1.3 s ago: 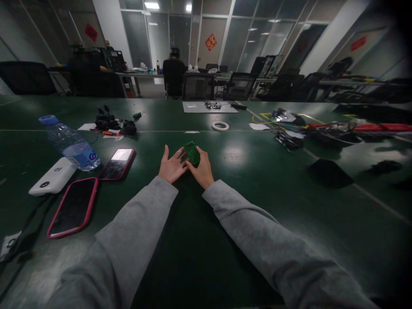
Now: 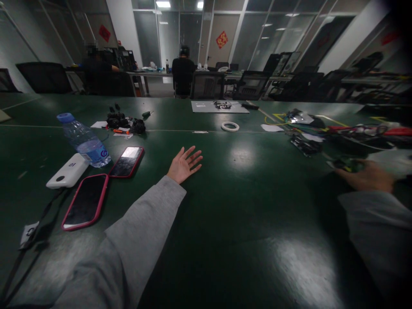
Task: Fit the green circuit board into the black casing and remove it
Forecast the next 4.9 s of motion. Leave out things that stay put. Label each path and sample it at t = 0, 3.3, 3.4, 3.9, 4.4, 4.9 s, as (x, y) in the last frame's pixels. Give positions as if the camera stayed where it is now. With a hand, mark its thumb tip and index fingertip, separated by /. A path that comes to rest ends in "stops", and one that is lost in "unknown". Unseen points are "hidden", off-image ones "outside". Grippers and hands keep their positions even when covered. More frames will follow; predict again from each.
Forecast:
black casing: (360, 185) (360, 185) (360, 185) (280, 171) (234, 163) (204, 158)
left hand: (185, 148)/(194, 147) (187, 149)/(195, 148) (187, 149)/(195, 148) (186, 149)/(195, 149) (187, 149)/(196, 149) (202, 162)/(201, 155)

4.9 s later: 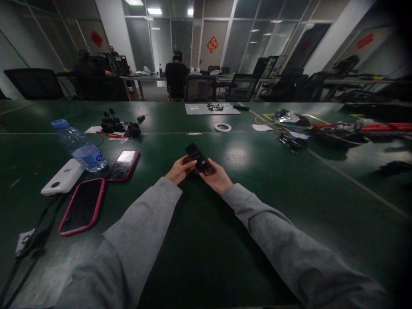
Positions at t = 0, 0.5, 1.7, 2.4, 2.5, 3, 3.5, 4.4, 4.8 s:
green circuit board with small screen: hidden hidden hidden (182, 155) (184, 156) (191, 155) hidden hidden (179, 158)
black casing: (198, 158) (192, 155) (194, 153) (183, 153) (185, 154) (193, 153) (188, 160) (189, 160) (199, 153)
left hand: (196, 162)/(194, 155) (189, 158)/(187, 153) (190, 159)/(185, 150) (172, 147)/(187, 148) (174, 148)/(189, 148) (181, 149)/(188, 149) (176, 150)/(190, 153) (174, 148)/(191, 154) (170, 149)/(186, 149)
right hand: (208, 159)/(206, 160) (200, 159)/(197, 158) (195, 161)/(197, 153) (198, 156)/(198, 156) (196, 156)/(194, 161) (194, 159)/(198, 155) (185, 171)/(191, 154) (183, 174)/(189, 154) (194, 163)/(200, 147)

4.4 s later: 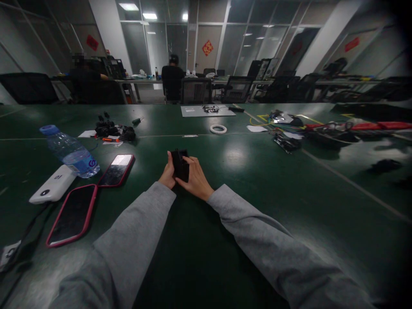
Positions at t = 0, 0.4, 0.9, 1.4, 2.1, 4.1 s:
black casing: (181, 165) (190, 157) (195, 160) (191, 158) (185, 160) (303, 168)
right hand: (177, 179)/(183, 157) (188, 167)/(194, 150) (199, 155)/(195, 156) (191, 164)/(196, 150) (185, 170)/(188, 151) unknown

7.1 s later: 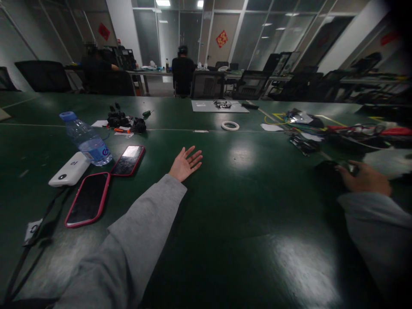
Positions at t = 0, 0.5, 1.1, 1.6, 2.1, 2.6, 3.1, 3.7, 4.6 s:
green circuit board with small screen: (346, 168) (338, 167) (270, 159) (200, 151) hidden hidden hidden hidden hidden
black casing: (329, 173) (329, 173) (318, 160) (202, 157) stops
left hand: (186, 147)/(194, 147) (185, 147)/(194, 147) (186, 147)/(194, 147) (197, 154)/(200, 148) (200, 155)/(201, 153) (201, 160)/(196, 151) stops
right hand: (336, 170)/(352, 164) (333, 170)/(341, 168) (314, 166)/(329, 160) (205, 163)/(205, 156) (212, 155)/(207, 157) (212, 157)/(206, 159) (210, 159)/(204, 159) (208, 162)/(207, 159) (207, 163)/(207, 161)

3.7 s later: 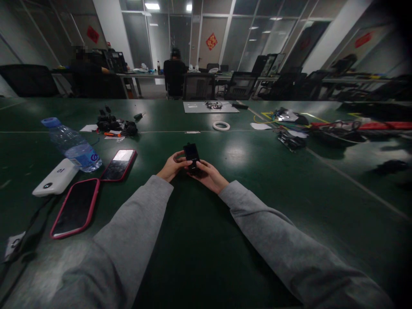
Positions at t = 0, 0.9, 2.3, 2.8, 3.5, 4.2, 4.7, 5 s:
black casing: (192, 157) (192, 158) (174, 157) (185, 155) (177, 159) (181, 161) (191, 152) (189, 156)
left hand: (190, 163)/(185, 152) (190, 162)/(186, 152) (173, 147)/(185, 152) (178, 148)/(187, 150) (167, 146)/(183, 150) (169, 146)/(186, 151) (164, 148)/(181, 149) (164, 149)/(182, 150)
right hand: (197, 163)/(197, 160) (197, 164)/(198, 162) (185, 165)/(190, 156) (187, 163)/(192, 151) (178, 174)/(185, 153) (177, 175)/(187, 151) (195, 159)/(196, 147) (195, 159)/(194, 149)

